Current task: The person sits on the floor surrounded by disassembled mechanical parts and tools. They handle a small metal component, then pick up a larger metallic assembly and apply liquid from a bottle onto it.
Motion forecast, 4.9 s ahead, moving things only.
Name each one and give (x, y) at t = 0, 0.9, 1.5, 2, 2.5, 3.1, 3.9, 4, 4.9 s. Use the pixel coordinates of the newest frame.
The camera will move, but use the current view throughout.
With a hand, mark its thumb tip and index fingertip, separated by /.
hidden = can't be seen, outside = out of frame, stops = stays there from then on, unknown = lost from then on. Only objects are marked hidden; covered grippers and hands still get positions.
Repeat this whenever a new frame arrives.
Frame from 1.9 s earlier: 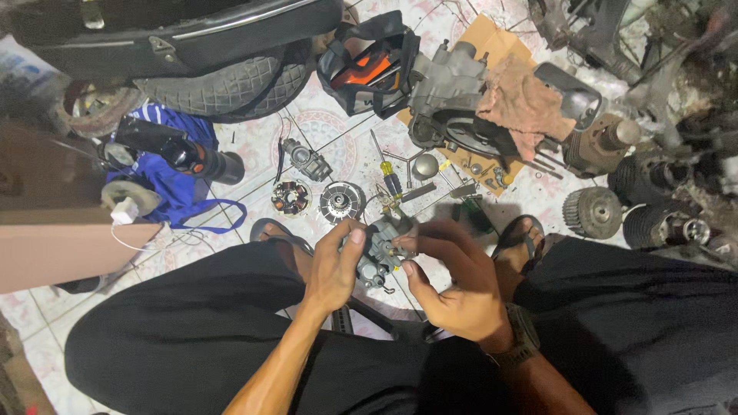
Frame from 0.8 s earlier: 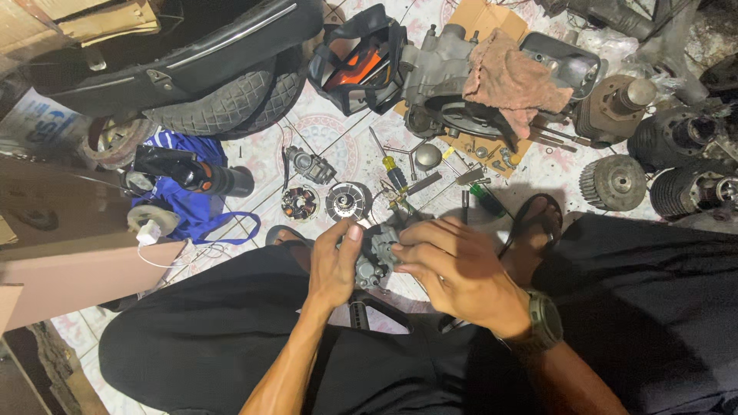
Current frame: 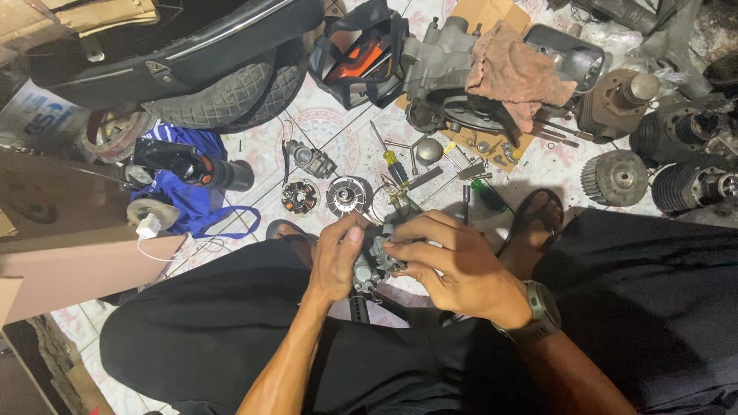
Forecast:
grey metal carburetor: (375, 258) (351, 238) (389, 210) (398, 195) (395, 223) (405, 252) (405, 254) (403, 253) (392, 216)
left hand: (356, 228)/(367, 242) (324, 210)/(351, 224) (367, 177)/(388, 197) (379, 164)/(395, 188) (367, 190)/(370, 222) (384, 221)/(394, 230) (386, 215)/(393, 241) (384, 213)/(392, 240) (393, 209)/(368, 204)
right hand: (396, 266)/(392, 258) (507, 156)/(493, 149) (539, 168)/(537, 164) (530, 177)/(526, 173) (471, 186)/(472, 184) (448, 246)/(435, 248) (443, 242)/(423, 256) (443, 244)/(422, 257) (425, 214)/(420, 207)

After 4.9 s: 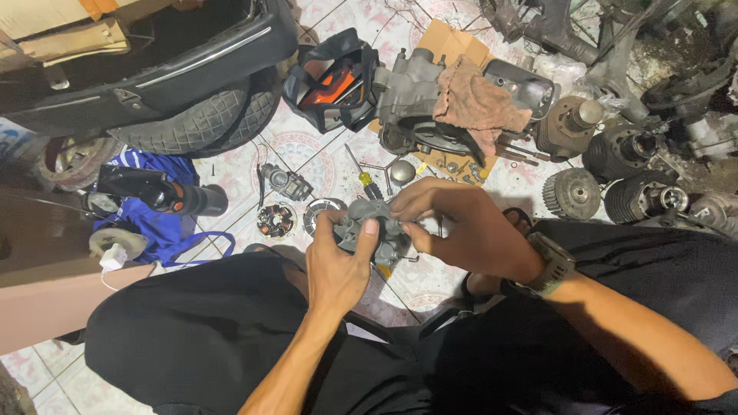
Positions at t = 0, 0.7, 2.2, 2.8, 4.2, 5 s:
grey metal carburetor: (372, 231) (371, 227) (299, 235) (309, 195) (359, 135) (350, 122)
yellow and black screwdriver: (369, 184) (369, 184) (362, 168) (460, 26) (404, 109) (382, 90)
left hand: (373, 224)/(350, 220) (368, 214)/(346, 216) (271, 229)/(290, 241) (290, 182)/(307, 188) (349, 125)/(346, 116) (354, 114)/(346, 87)
right hand: (403, 228)/(399, 221) (395, 220)/(396, 214) (369, 184)/(363, 174) (448, 42)/(459, 24) (399, 102)/(397, 36) (384, 84)/(354, 33)

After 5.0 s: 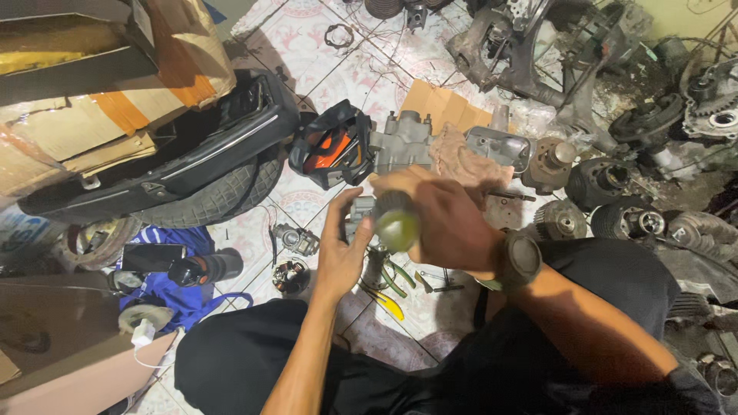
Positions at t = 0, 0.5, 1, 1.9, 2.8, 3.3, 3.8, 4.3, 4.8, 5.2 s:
yellow and black screwdriver: (395, 220) (439, 171) (427, 180) (351, 304) (368, 271) (426, 197) (423, 198) (411, 203) (374, 283) (349, 316)
left hand: (367, 215)/(356, 189) (373, 215)/(362, 189) (371, 215)/(360, 189) (380, 228)/(365, 195) (366, 221)/(352, 193) stops
right hand: (396, 214)/(370, 183) (408, 205)/(385, 177) (382, 215)/(382, 174) (375, 272)/(359, 256) (381, 256)/(358, 223) (383, 215)/(372, 209) (383, 215)/(371, 206) (386, 215)/(373, 203) (368, 255)/(363, 233) (377, 260)/(357, 247)

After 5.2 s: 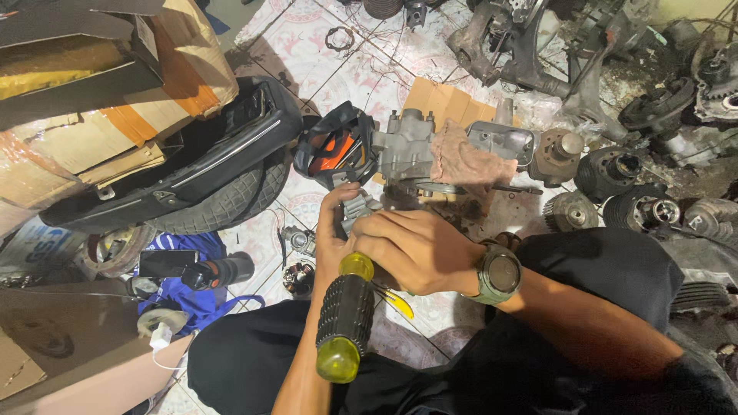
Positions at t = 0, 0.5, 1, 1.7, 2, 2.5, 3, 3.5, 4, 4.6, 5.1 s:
yellow and black screwdriver: (346, 314) (353, 280) (378, 267) (383, 275) (380, 255) (385, 224) (407, 214) (412, 208) (409, 228) (406, 210) (419, 210)
left hand: (363, 219)/(355, 194) (370, 220)/(351, 197) (379, 223)/(351, 198) (378, 224)/(348, 195) (378, 225)/(354, 196) (366, 237)/(354, 198) (373, 226)/(349, 195) (377, 229)/(352, 197) (374, 231)/(352, 196) (379, 226)/(355, 196) (382, 224)/(352, 195)
right hand: (371, 258)/(353, 245) (364, 249)/(359, 238) (366, 258)/(355, 237) (360, 265)/(353, 242) (363, 256)/(358, 234) (378, 238)/(373, 226) (369, 218)/(372, 227) (368, 225)/(366, 228) (383, 244)/(367, 229) (371, 227)/(372, 216) (373, 219)/(374, 210)

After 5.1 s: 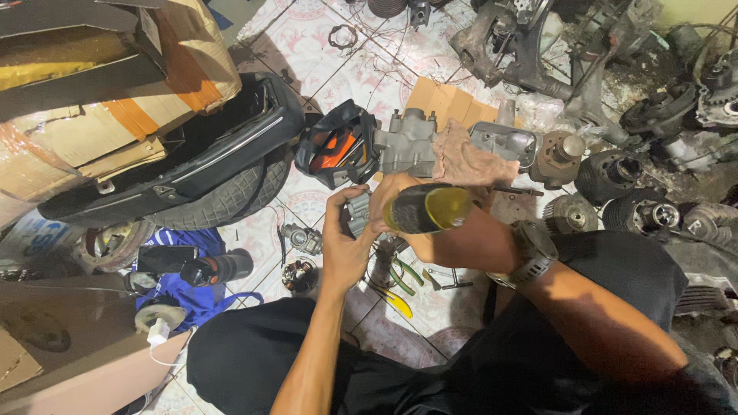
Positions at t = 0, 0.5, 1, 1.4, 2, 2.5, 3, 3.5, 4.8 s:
yellow and black screwdriver: (424, 209) (432, 200) (421, 199) (417, 216) (427, 228) (406, 193) (408, 177) (422, 167) (413, 176)
right hand: (377, 217)/(379, 208) (380, 216)/(378, 203) (381, 214)/(380, 200) (386, 221)/(382, 212) (385, 232)/(378, 203) (376, 212)/(383, 197) (377, 204)/(374, 194) (385, 198)/(378, 191) (378, 207)/(375, 189)

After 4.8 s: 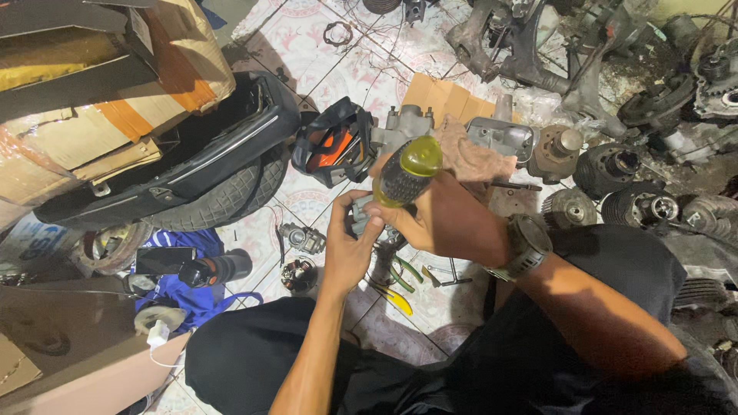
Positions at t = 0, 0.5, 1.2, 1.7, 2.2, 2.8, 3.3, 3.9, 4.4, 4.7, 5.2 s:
yellow and black screwdriver: (407, 173) (392, 224) (404, 203) (405, 189) (410, 172) (423, 179) (430, 183) (416, 177) (424, 178) (425, 178) (412, 163)
right hand: (372, 205)/(369, 187) (366, 237)/(368, 197) (369, 235)/(377, 191) (381, 220)/(388, 176) (383, 212)/(390, 170) (379, 209)/(381, 170) (387, 206)/(391, 173) (372, 223)/(400, 156) (367, 214)/(393, 168) (389, 203)/(414, 150) (407, 193)/(436, 130)

